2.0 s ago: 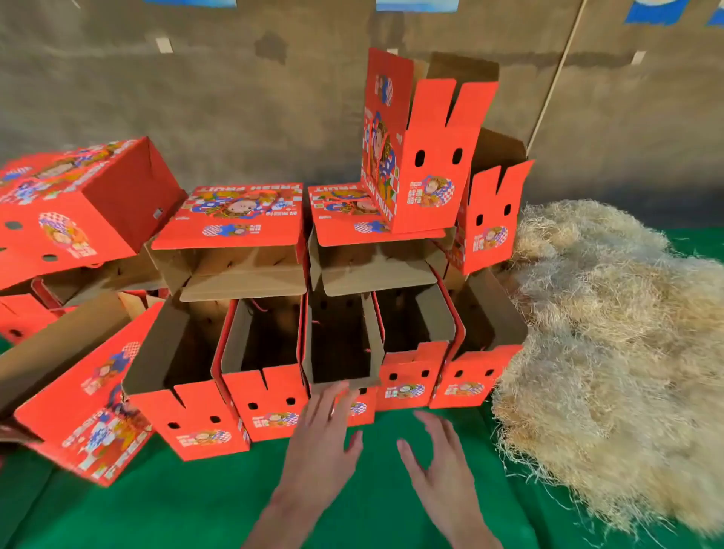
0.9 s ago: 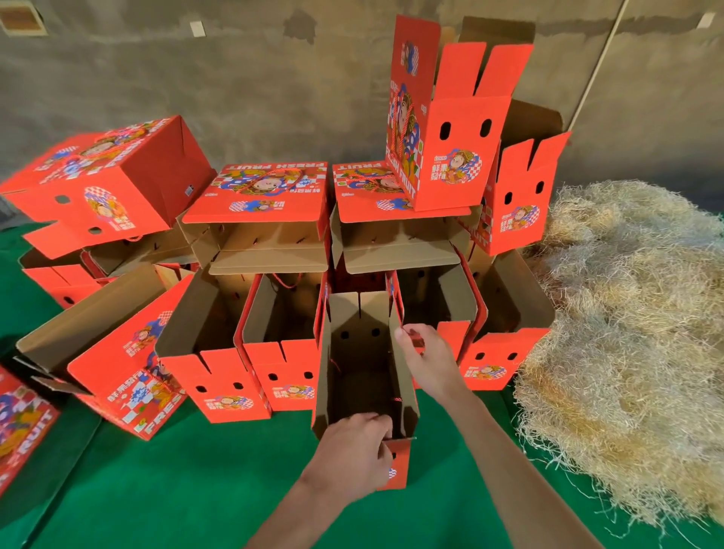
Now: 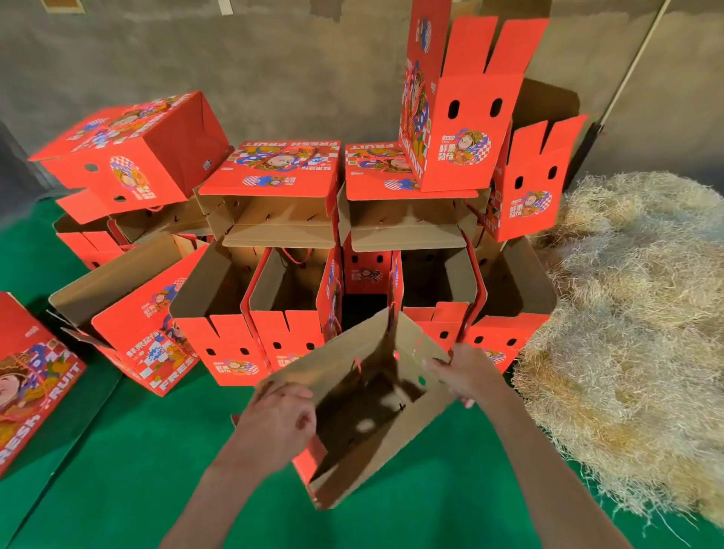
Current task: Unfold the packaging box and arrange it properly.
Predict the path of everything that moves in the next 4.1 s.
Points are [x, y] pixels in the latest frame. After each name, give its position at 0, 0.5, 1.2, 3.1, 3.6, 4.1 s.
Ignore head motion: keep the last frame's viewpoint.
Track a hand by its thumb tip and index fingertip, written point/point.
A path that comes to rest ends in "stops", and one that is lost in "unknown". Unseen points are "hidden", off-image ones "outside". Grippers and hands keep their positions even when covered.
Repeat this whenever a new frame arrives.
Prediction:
red cardboard fruit box: [356, 408] [368, 414] [377, 404] [386, 418] [390, 411] [395, 403]
left hand: [310, 419]/[311, 430] [310, 384]/[294, 362] [287, 374]/[301, 363] [419, 492]/[417, 484] unknown
right hand: [428, 361]/[448, 373] [442, 366]/[461, 386] [487, 382]/[494, 411] unknown

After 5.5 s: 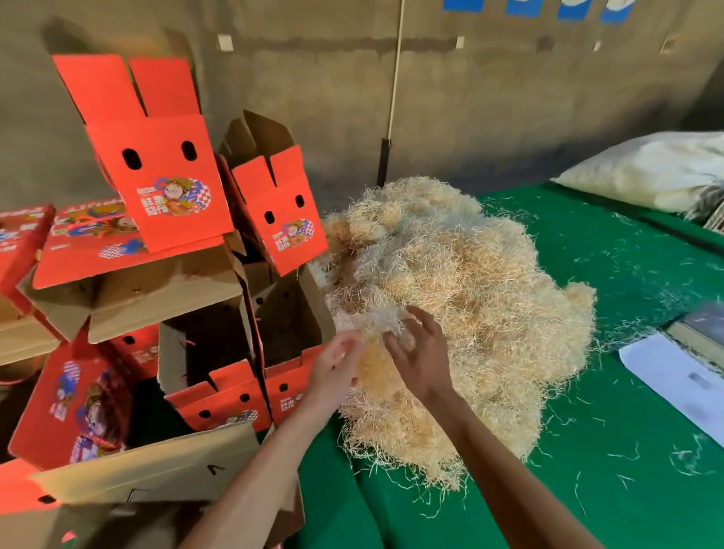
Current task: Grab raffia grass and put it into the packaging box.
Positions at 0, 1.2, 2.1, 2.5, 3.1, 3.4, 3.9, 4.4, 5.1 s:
bunch of pale raffia grass: [379, 328] [131, 439] [100, 488] [91, 493] [154, 489] [146, 537] [156, 543] [145, 542] [160, 542]
left hand: [365, 339]/[365, 331] [57, 408]/[68, 397] [35, 489]/[39, 462] [46, 466]/[85, 446] [37, 530]/[68, 512] outside [146, 538]/[150, 501] outside/[84, 527] outside/[96, 538]
right hand: [387, 332]/[397, 319] [143, 397]/[162, 372] [166, 423]/[180, 406] [102, 475]/[130, 418] [218, 421]/[257, 384] [194, 490]/[201, 453] [154, 529]/[161, 502] [180, 486]/[199, 483] [180, 522]/[217, 492]

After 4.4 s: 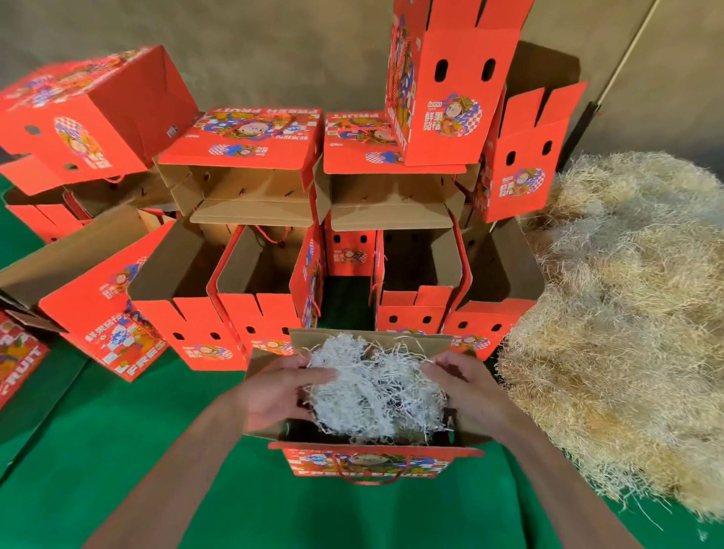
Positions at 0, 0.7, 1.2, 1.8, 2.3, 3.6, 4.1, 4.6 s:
bunch of pale raffia grass: [376, 392] [377, 397] [376, 400] [371, 406] [368, 417] [352, 429] [352, 430] [358, 427]
left hand: [336, 378]/[321, 362] [337, 398]/[334, 372] [372, 393]/[359, 366] [335, 391]/[329, 367] [320, 413]/[323, 413] [318, 412]/[317, 415] [317, 439]/[314, 434] [310, 427]/[321, 411]
right hand: [421, 364]/[421, 369] [399, 391]/[416, 384] [391, 395]/[391, 371] [416, 397]/[421, 393] [409, 419]/[405, 415] [360, 429]/[332, 418] unknown

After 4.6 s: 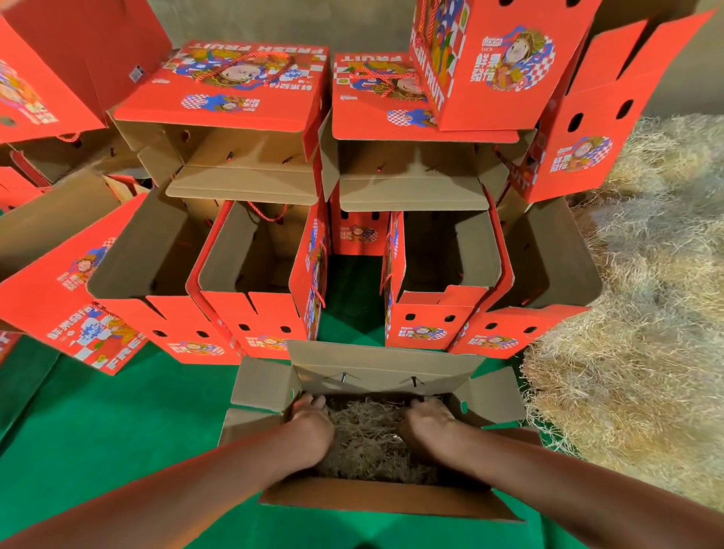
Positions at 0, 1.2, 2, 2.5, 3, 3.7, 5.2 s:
bunch of pale raffia grass: [368, 439] [371, 438] [366, 440] [376, 442] [385, 443] [385, 436] [370, 445]
left hand: [314, 439]/[326, 417] [330, 425]/[336, 429] [308, 440]/[312, 436] unknown
right hand: [417, 428]/[414, 422] [398, 443]/[390, 441] [406, 468]/[403, 466] unknown

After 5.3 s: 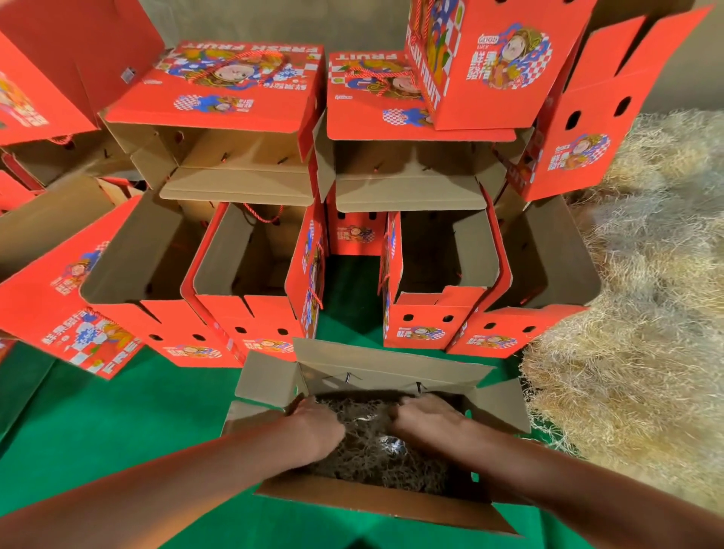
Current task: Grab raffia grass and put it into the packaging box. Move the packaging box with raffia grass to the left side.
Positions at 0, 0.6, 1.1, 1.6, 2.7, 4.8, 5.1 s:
red cardboard fruit box: [377, 436] [377, 436] [377, 436] [377, 436] [377, 436] [187, 439] [96, 437]
bunch of pale raffia grass: [371, 446] [373, 444] [372, 443] [367, 447] [374, 448] [91, 433] [91, 433]
left hand: [314, 432]/[318, 430] [321, 438]/[325, 432] [314, 461]/[321, 455] [320, 432]/[337, 413] [332, 444]/[340, 438] [106, 464]/[98, 442] [88, 464]/[71, 449]
right hand: [403, 427]/[398, 427] [418, 465]/[415, 460] [406, 453]/[391, 443] [418, 453]/[399, 429] [408, 423]/[418, 442] [318, 420]/[310, 403] [254, 428]/[248, 404]

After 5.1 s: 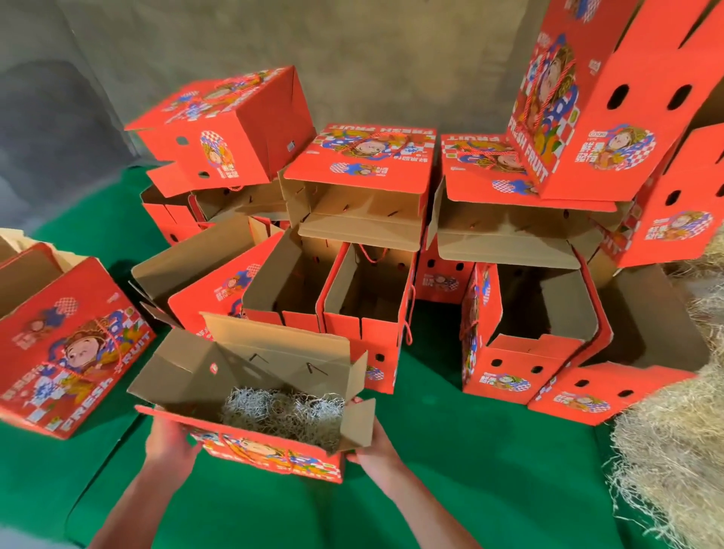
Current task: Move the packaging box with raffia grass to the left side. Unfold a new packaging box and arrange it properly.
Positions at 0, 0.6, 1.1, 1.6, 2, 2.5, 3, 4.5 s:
red cardboard fruit box: [262, 405] [287, 337] stops
red cardboard fruit box: [525, 332] [525, 332] [525, 332] [528, 341] [523, 340] [520, 350] [494, 399] [476, 472]
left hand: [212, 443]/[199, 428] [121, 408]/[129, 398] [286, 308]/[282, 283] [489, 304]/[500, 295] [525, 319]/[528, 323] [477, 341]/[493, 296] [445, 363]/[474, 340] outside
right hand: [350, 439]/[346, 416] [323, 396]/[325, 380] [484, 329]/[493, 300] [539, 368]/[526, 326] [534, 358]/[518, 346] [538, 351]/[539, 362] [558, 360]/[550, 330] [554, 415]/[565, 432]

